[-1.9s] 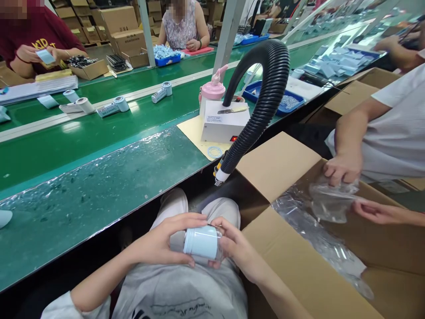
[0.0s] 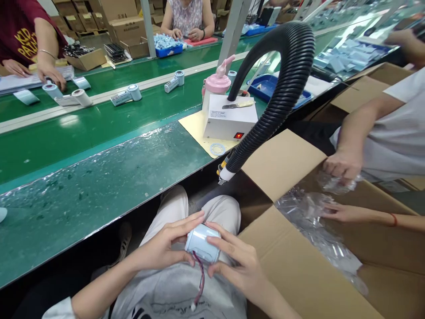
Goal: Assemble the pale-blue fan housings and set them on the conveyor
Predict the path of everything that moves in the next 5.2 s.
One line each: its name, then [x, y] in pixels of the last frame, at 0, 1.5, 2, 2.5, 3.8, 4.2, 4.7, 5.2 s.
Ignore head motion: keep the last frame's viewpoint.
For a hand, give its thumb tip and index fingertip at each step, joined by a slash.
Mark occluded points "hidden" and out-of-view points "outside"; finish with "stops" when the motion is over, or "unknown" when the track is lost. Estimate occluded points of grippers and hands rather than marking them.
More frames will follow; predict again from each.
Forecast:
pale-blue fan housing: [203, 244] [159, 102] stops
pale-blue fan housing: [2, 214] [2, 214] outside [158, 205] [190, 221] [193, 226] [198, 222] [217, 192]
clear plastic cover: hidden hidden hidden [191, 217] [202, 223] [204, 226] [209, 224] hidden
left hand: [199, 270]/[207, 217] [97, 152]/[91, 142] outside [147, 189]/[162, 197] [190, 243]/[194, 206] [190, 251]/[197, 207] [193, 244]/[199, 202] [222, 189]/[218, 177]

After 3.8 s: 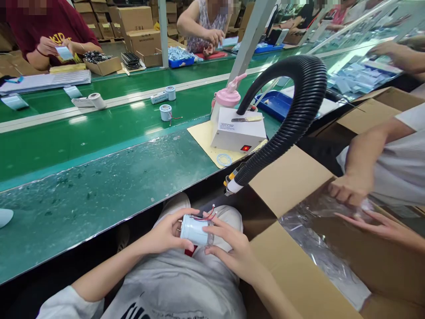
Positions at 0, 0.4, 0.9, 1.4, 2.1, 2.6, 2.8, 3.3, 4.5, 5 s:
pale-blue fan housing: [195, 230] [197, 235] [202, 231] [222, 202] [211, 230] [211, 247] [212, 249] [210, 252] [218, 206] [213, 206]
left hand: [196, 253]/[200, 215] [195, 261]/[203, 217] [198, 254]/[204, 211] [228, 200]/[224, 187] [212, 252]/[218, 216] [208, 274]/[224, 230] [208, 277]/[224, 231] [205, 279]/[221, 232] [220, 209]/[225, 186] [217, 216]/[222, 193]
right hand: [203, 246]/[199, 230] [205, 252]/[204, 229] [211, 249]/[210, 225] [230, 212]/[231, 201] [220, 251]/[223, 230] [224, 267]/[221, 239] [226, 270]/[221, 238] [233, 247]/[221, 243] [227, 198]/[211, 206] [225, 197]/[212, 208]

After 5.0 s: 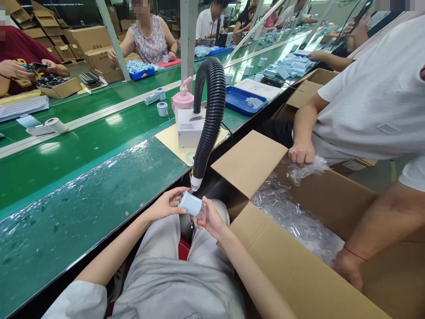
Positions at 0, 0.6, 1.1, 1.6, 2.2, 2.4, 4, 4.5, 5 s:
pale-blue fan housing: [191, 205] [187, 239] [185, 252] [186, 256] [187, 257] [188, 254] [122, 133] stops
pale-blue fan housing: hidden hidden hidden hidden hidden hidden outside outside [133, 231]
left hand: [189, 214]/[193, 191] [183, 260]/[190, 222] [178, 282]/[188, 229] [178, 286]/[189, 232] [178, 292]/[189, 232] [178, 285]/[190, 231] [118, 155]/[110, 144] outside [138, 210]/[147, 219]
right hand: [200, 194]/[189, 207] [198, 257]/[190, 240] [201, 257]/[196, 242] [203, 260]/[196, 255] [197, 279]/[198, 246] [203, 275]/[193, 233] unknown

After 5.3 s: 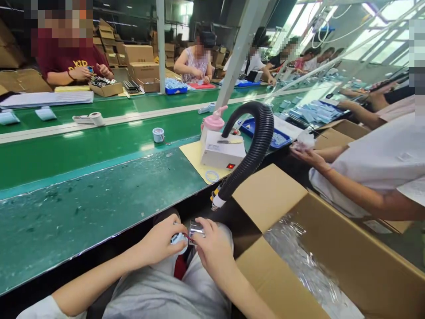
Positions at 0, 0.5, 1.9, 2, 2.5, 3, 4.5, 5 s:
pale-blue fan housing: [179, 243] [183, 251] [188, 258] [188, 259] [189, 260] [191, 260] [148, 139] [148, 139]
clear plastic cover: [197, 232] [196, 255] hidden hidden hidden hidden hidden hidden
left hand: [185, 244]/[188, 241] [186, 274]/[194, 240] [183, 288]/[196, 241] [183, 289]/[196, 242] [184, 285]/[195, 245] [182, 296]/[195, 242] [104, 175]/[100, 167] outside
right hand: [202, 242]/[189, 238] [195, 242]/[200, 257] [202, 250]/[197, 250] [201, 245]/[197, 253] [208, 243]/[186, 266] [201, 285]/[195, 244] unknown

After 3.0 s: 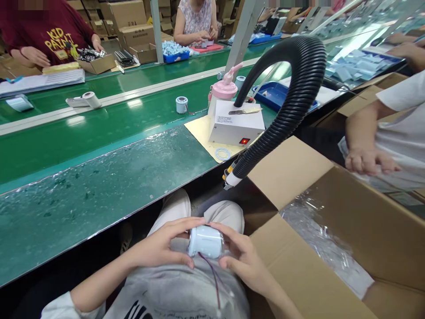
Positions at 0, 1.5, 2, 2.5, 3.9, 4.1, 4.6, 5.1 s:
pale-blue fan housing: [205, 242] [147, 116] stops
pale-blue fan housing: outside outside outside [150, 213] [195, 228] [196, 232] [197, 237] [198, 242]
left hand: [197, 273]/[207, 221] [106, 160]/[101, 152] outside [147, 193]/[157, 202] [194, 245]/[201, 212] [195, 256]/[204, 213] [192, 264]/[203, 219] [192, 269]/[205, 225]

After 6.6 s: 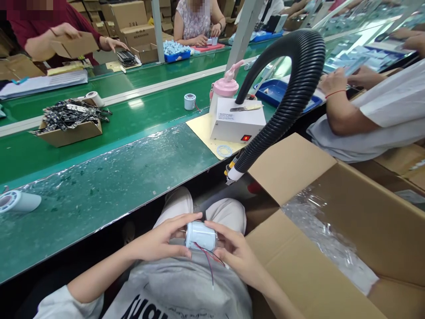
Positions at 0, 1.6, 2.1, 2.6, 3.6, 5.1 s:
pale-blue fan housing: [201, 237] [160, 113] stops
pale-blue fan housing: [19, 202] [19, 202] [28, 204] [168, 205] [197, 225] [195, 231]
left hand: [194, 259]/[203, 215] [66, 178]/[66, 171] [39, 194]/[31, 199] [169, 183]/[176, 198] [197, 247]/[206, 213] [190, 256]/[201, 214]

